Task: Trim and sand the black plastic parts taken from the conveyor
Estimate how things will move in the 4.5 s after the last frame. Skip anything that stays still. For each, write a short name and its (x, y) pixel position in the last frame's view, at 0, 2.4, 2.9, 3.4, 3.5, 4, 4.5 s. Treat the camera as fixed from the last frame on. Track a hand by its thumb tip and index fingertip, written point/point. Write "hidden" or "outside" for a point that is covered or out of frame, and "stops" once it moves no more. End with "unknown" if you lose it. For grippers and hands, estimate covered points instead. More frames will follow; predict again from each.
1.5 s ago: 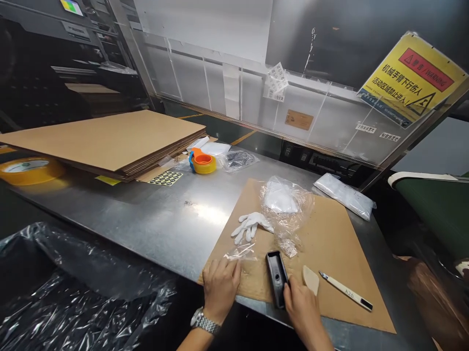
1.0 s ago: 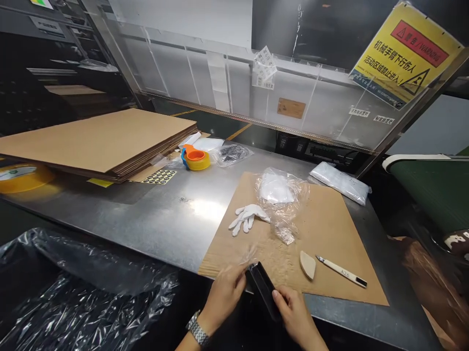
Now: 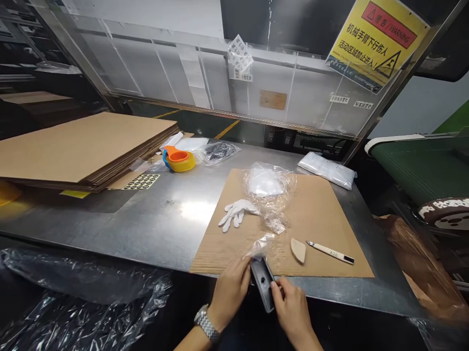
black plastic housing: hidden (453, 165) (446, 164) (287, 257) (273, 265) (249, 293) (256, 322)
beige wedge-shaped sanding block: (298, 250) (298, 250) (298, 250) (298, 250) (297, 248) (297, 242) (258, 306)
right hand: (273, 282)/(272, 296) outside (451, 163)/(458, 156) (305, 266)/(302, 240) (292, 264)/(288, 241) (290, 252)/(287, 238) (272, 322)/(256, 295)

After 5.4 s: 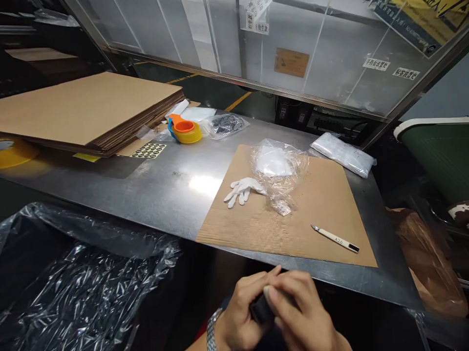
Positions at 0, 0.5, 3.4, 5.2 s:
black plastic housing: (262, 307) (266, 307) (311, 233) (260, 281)
beige wedge-shaped sanding block: (270, 295) (292, 290) hidden (290, 301)
left hand: (271, 310)/(281, 273) (274, 324)/(294, 293) unknown
right hand: (278, 320)/(266, 297) (300, 302)/(287, 274) (340, 230)/(337, 208) (293, 313)/(288, 288)

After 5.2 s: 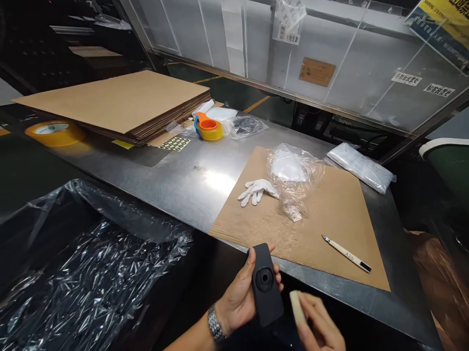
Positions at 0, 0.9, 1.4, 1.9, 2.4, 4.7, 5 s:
black plastic housing: (266, 284) (270, 322) (260, 306) (255, 285) (259, 288) (248, 274) (247, 274)
beige wedge-shaped sanding block: (298, 310) (288, 296) (278, 328) (288, 318) (312, 244) stops
cream utility knife: (347, 253) (347, 253) (347, 253) (347, 253) (347, 253) (259, 333) (259, 334)
left hand: (256, 250)/(275, 247) (281, 285)/(286, 269) (275, 275)/(272, 277) (262, 268)/(260, 266) (269, 283)/(267, 268) (232, 251)/(239, 236) (231, 252)/(239, 236)
right hand: (301, 323)/(298, 296) (288, 314)/(277, 285) (284, 348)/(275, 315) (293, 328)/(286, 310) (311, 245)/(314, 234) (255, 333)/outside (254, 332)/outside

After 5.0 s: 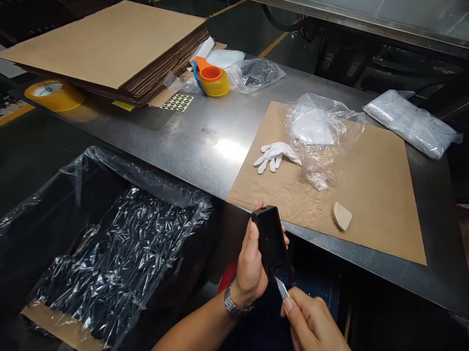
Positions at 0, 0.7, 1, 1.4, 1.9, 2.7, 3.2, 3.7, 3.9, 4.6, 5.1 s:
black plastic housing: (272, 244) (273, 245) (268, 244) (261, 244) (260, 245) (271, 246) (271, 249) (271, 251) (272, 250) (274, 251) (278, 247)
cream utility knife: (289, 305) (288, 307) (301, 301) (287, 301) (287, 302) (310, 289) (310, 295) (309, 295) (309, 293) (310, 292) (309, 324)
left hand: (253, 222)/(260, 204) (252, 224)/(258, 205) (243, 226)/(248, 205) (235, 233)/(241, 208) (235, 235)/(239, 210) (258, 224)/(267, 211) (258, 225)/(265, 210) (257, 228)/(263, 211) (260, 227)/(265, 212) (263, 224)/(268, 211) (264, 227)/(269, 209)
right hand: (282, 297)/(282, 325) (280, 295)/(278, 323) (297, 302)/(288, 291) (298, 305)/(288, 287) (297, 306)/(287, 288) (315, 299)/(308, 274) (313, 301)/(308, 280) (311, 300)/(307, 280) (312, 299)/(307, 279) (315, 297)/(317, 309) (299, 293)/(294, 330)

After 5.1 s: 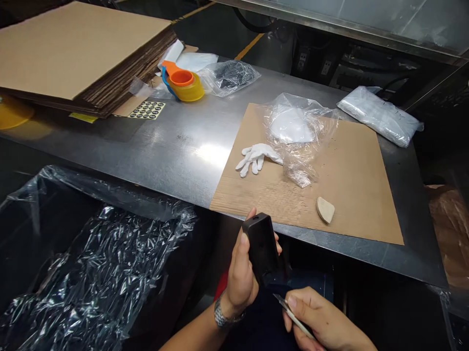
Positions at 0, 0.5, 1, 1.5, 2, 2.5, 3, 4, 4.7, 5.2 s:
black plastic housing: (262, 249) (279, 259) (281, 269) (281, 274) (283, 291) (281, 284) (279, 285) (276, 265) (290, 207) hidden
cream utility knife: (297, 321) (338, 231) (364, 206) stops
left hand: (245, 231)/(252, 212) (271, 232)/(295, 250) (281, 238)/(301, 264) (284, 246)/(295, 261) (285, 254)/(305, 282) (283, 252)/(287, 238) (280, 248)/(300, 251) (272, 232)/(291, 254) (292, 192)/(290, 185) unknown
right hand: (287, 292)/(285, 328) (335, 235)/(330, 231) (317, 251)/(304, 238) (268, 306)/(268, 296) (299, 250)/(290, 248) (297, 270)/(296, 253) (310, 251)/(299, 261) (287, 296)/(285, 241) (311, 158)/(306, 158) (290, 131)/(292, 128)

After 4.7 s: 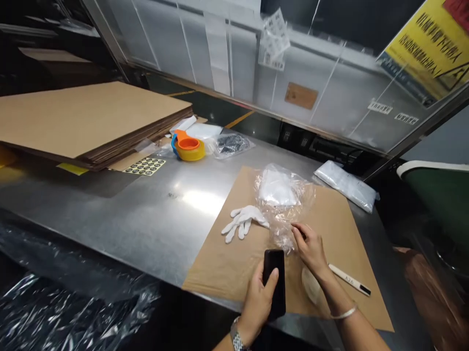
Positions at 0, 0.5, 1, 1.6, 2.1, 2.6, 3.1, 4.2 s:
black plastic housing: (274, 283) hidden hidden (275, 283) (275, 283) (275, 283) (290, 310) (277, 317)
small clear plastic bag: hidden (275, 188) (278, 190) (277, 258) (276, 269) (273, 263) (257, 267) (272, 298)
right hand: (294, 229)/(289, 226) (276, 195)/(277, 192) (287, 192)/(285, 196) (292, 248)/(287, 254) (274, 286)/(283, 293) (272, 277)/(271, 279) (292, 317)/(287, 324) (292, 340)/(292, 302)

